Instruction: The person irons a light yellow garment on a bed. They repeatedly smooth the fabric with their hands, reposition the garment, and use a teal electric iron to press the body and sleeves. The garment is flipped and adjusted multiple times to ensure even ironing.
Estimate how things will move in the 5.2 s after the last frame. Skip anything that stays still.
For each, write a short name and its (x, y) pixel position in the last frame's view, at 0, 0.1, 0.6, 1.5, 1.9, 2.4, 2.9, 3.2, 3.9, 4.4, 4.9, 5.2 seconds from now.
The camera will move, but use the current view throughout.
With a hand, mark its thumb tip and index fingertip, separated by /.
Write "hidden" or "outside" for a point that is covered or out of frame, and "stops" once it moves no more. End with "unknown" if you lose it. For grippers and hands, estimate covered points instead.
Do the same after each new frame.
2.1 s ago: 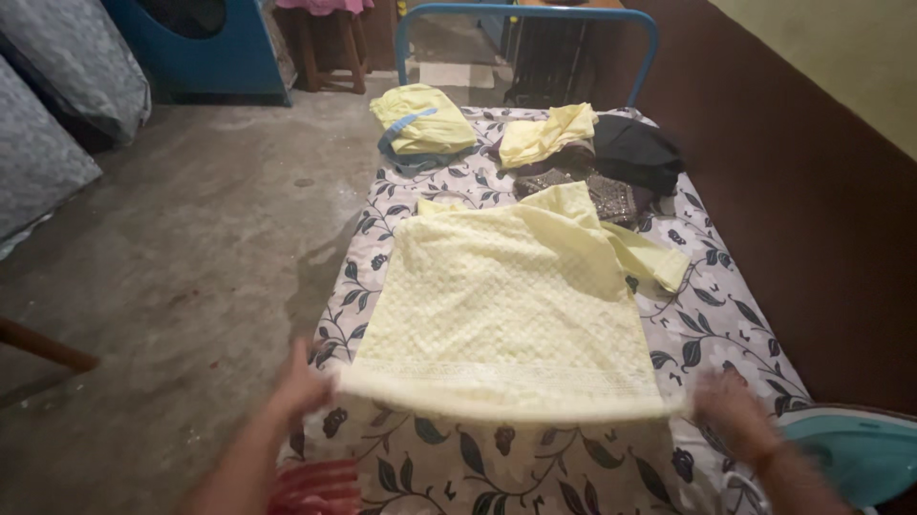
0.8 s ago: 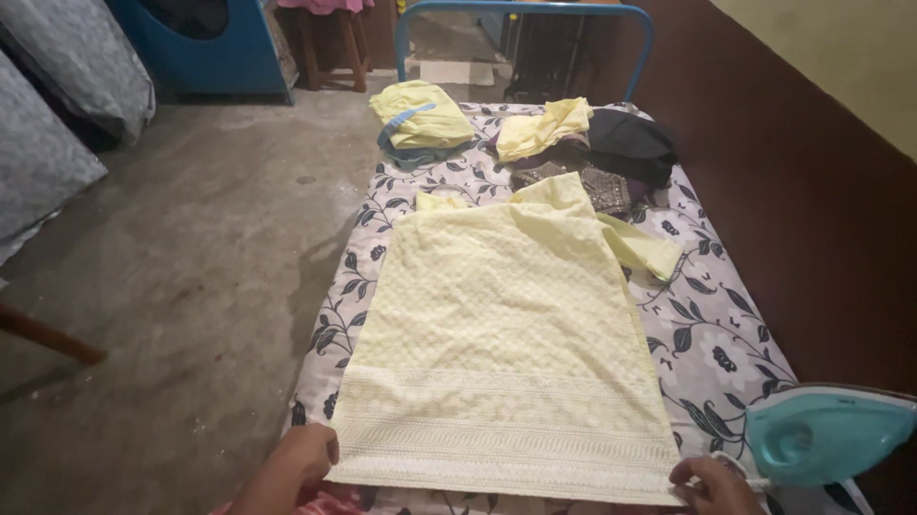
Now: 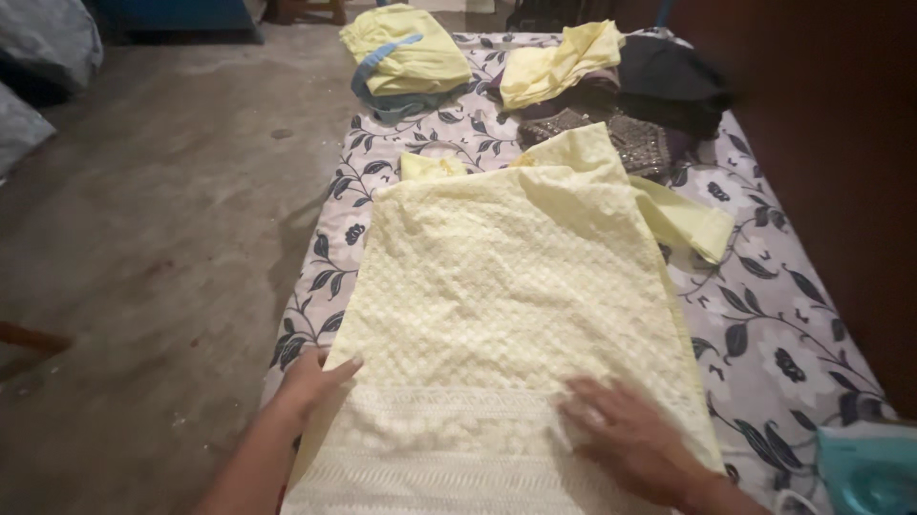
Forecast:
teal electric iron: (871, 472) (871, 472) (871, 472) (871, 472) (871, 472) (871, 472) (871, 472) (871, 472) (871, 472) (871, 472) (871, 472) (906, 447)
left hand: (360, 368)/(341, 370) (369, 349)/(346, 347) (381, 266)/(364, 249) (496, 338)/(498, 304) (445, 344)/(430, 304) (421, 415)/(399, 373) (438, 444)/(413, 403) (399, 441)/(372, 411) (505, 489)/(500, 425) (664, 506)/(654, 449) outside/(702, 466) outside/(863, 490)
right hand: (575, 451)/(556, 400) (553, 453)/(536, 399) (593, 313)/(591, 281) (558, 323)/(557, 291) (630, 345)/(641, 309) (651, 436)/(664, 382) (663, 497)/(670, 437) (678, 501)/(689, 442) (688, 508)/(697, 446) (690, 506)/(700, 446) outside/(745, 490) outside

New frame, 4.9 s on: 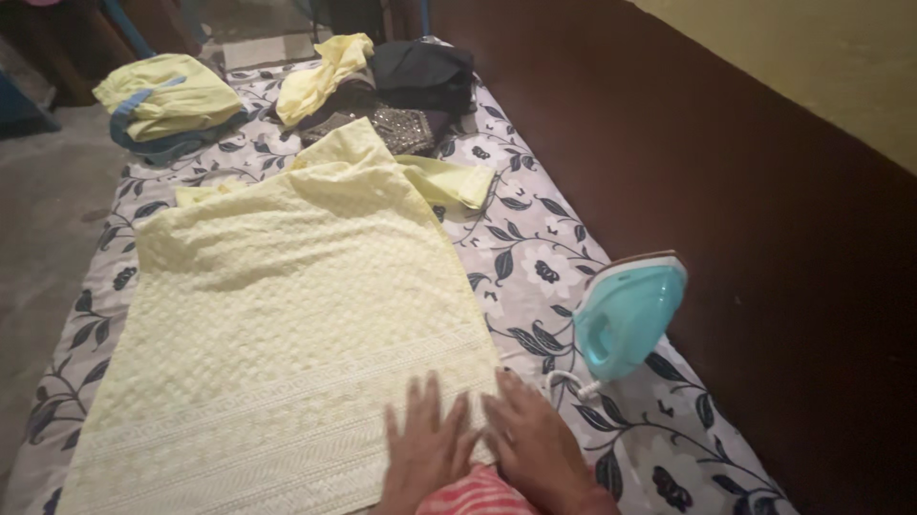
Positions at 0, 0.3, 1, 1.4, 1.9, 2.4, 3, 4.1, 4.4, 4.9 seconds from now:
teal electric iron: (628, 315) (618, 311) (532, 372) (475, 417) (459, 348) (449, 271) (432, 221) (416, 280) (392, 219) (402, 271)
left hand: (476, 433)/(465, 384) (555, 399)/(555, 350) (409, 391)/(401, 362) (391, 408)/(375, 369) (411, 412)/(387, 371) (492, 409)/(478, 361) (491, 397)/(494, 362) (411, 402)/(407, 368) (411, 401)/(408, 372) (407, 417)/(389, 370)
right hand: (488, 427)/(489, 389) (581, 374)/(621, 369) (529, 346)/(532, 375) (455, 401)/(481, 418) (429, 315)/(456, 330) (418, 237)/(439, 259) (395, 186)/(424, 221) (377, 249)/(398, 264) (345, 190)/(371, 208) (353, 237)/(377, 263)

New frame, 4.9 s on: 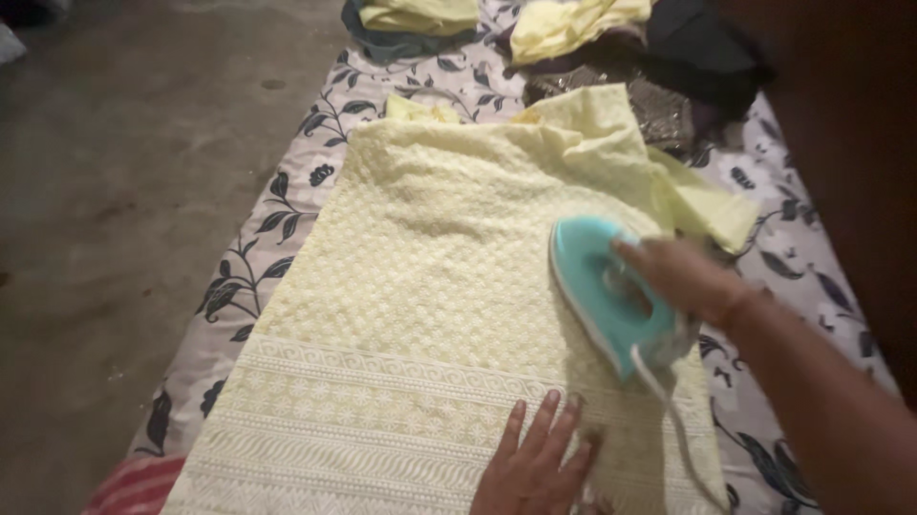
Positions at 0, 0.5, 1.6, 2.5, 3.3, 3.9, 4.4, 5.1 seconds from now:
teal electric iron: (612, 290) (570, 505) (674, 248) (550, 276) (503, 336) (428, 514) (675, 479) (631, 459)
left hand: (599, 491)/(591, 421) (489, 455)/(463, 399) (683, 510)/(678, 439) (541, 469)/(539, 404) (434, 446)/(424, 388) (328, 409)/(308, 361) (440, 492)/(440, 426) (386, 510)/(373, 434)
right hand: (617, 246)/(617, 283) outside/(612, 514) (677, 205)/(692, 249) (547, 243)/(563, 269) (502, 295)/(514, 327) outside (672, 429)/(686, 460) (647, 434)/(655, 462)

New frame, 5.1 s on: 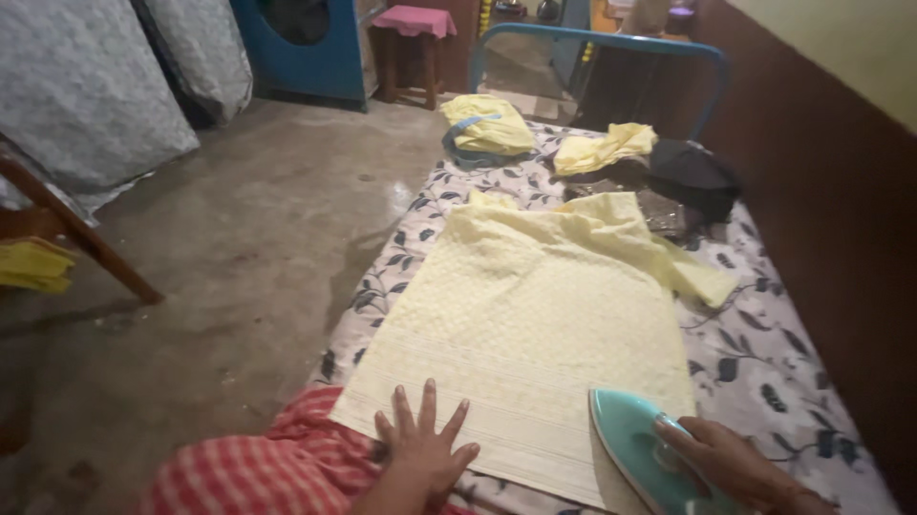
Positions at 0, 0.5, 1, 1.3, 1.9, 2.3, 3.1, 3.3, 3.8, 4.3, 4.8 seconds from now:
teal electric iron: (652, 451) (498, 433) (384, 433) (365, 429) (443, 343) (457, 291) (430, 315) (448, 355) (500, 287) (442, 320) (394, 355)
left hand: (475, 449)/(465, 404) (377, 401)/(390, 375) (332, 314)/(342, 303) (329, 318)/(341, 309) (397, 364)/(398, 361) (412, 375)/(402, 379) (395, 366)/(395, 368) (387, 358)/(383, 352) (395, 358)/(385, 347) (379, 347)/(370, 337) (341, 325)/(340, 316)
right hand: (663, 427)/(671, 457) (497, 407)/(512, 430) (373, 415)/(393, 431) (354, 416)/(376, 424) (443, 329)/(459, 337) (452, 274)/(467, 282) (430, 295)/(439, 314) (452, 348)/(469, 351) (496, 268)/(510, 286) (440, 289)/(453, 319) (399, 345)/(416, 360)

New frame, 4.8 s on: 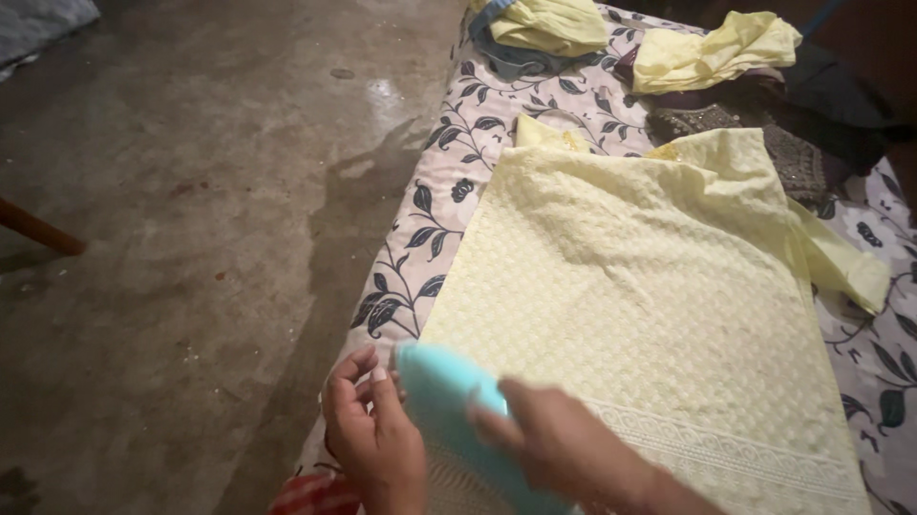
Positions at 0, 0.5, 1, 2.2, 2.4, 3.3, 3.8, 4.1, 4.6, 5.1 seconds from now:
teal electric iron: (470, 422) (640, 405) (669, 320) (792, 336) (783, 380) outside outside outside outside outside
left hand: (379, 372)/(373, 354) (539, 427)/(525, 378) (547, 441)/(532, 383) (583, 471)/(577, 410) (585, 468)/(576, 406) (501, 377)/(492, 334) outside/(666, 463) outside/(785, 489) outside/(882, 499) outside/(859, 512)
right hand: (480, 412)/(501, 425) (645, 388)/(658, 393) (677, 283)/(682, 322) (813, 300)/(807, 338) (801, 341)/(790, 378) outside outside outside outside outside

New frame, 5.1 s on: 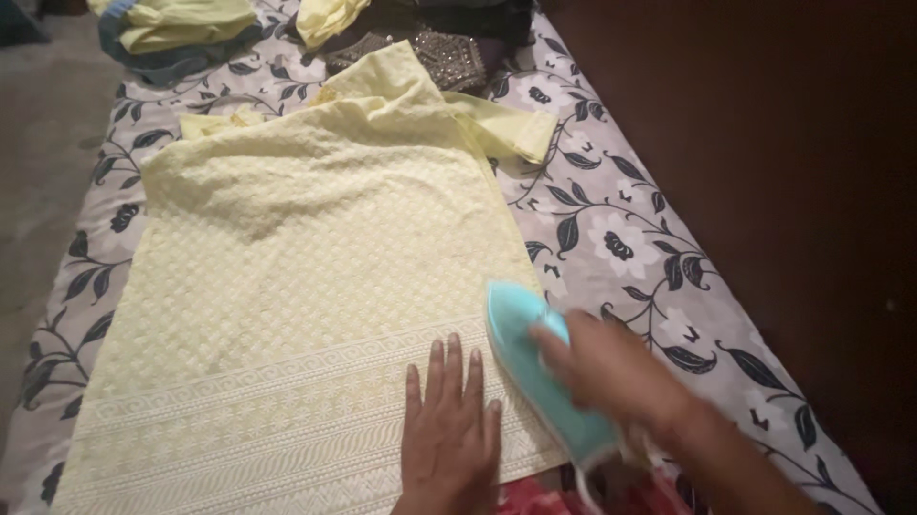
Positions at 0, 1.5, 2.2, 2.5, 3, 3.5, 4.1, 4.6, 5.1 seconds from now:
light yellow embroidered garment: (318, 279) (318, 279) (318, 279) (318, 279) (317, 270) (327, 276) (324, 234) (334, 234) (323, 256)
teal electric iron: (552, 369) (617, 226) (614, 252) stops
left hand: (499, 403)/(473, 350) (643, 319)/(612, 271) (500, 390)/(501, 347) (262, 412)/(255, 381) (115, 427)/(42, 420) (63, 481)/(86, 450) (33, 296)/(55, 294) (133, 334)/(84, 341) (57, 423)/(63, 401)
right hand: (534, 330)/(549, 351) (618, 300)/(629, 269) (543, 372)/(566, 346) (499, 373)/(538, 326) (505, 350)/(543, 314) (545, 358)/(551, 347) (489, 198)/(492, 208) (486, 267)/(536, 259) (519, 316)/(534, 307)

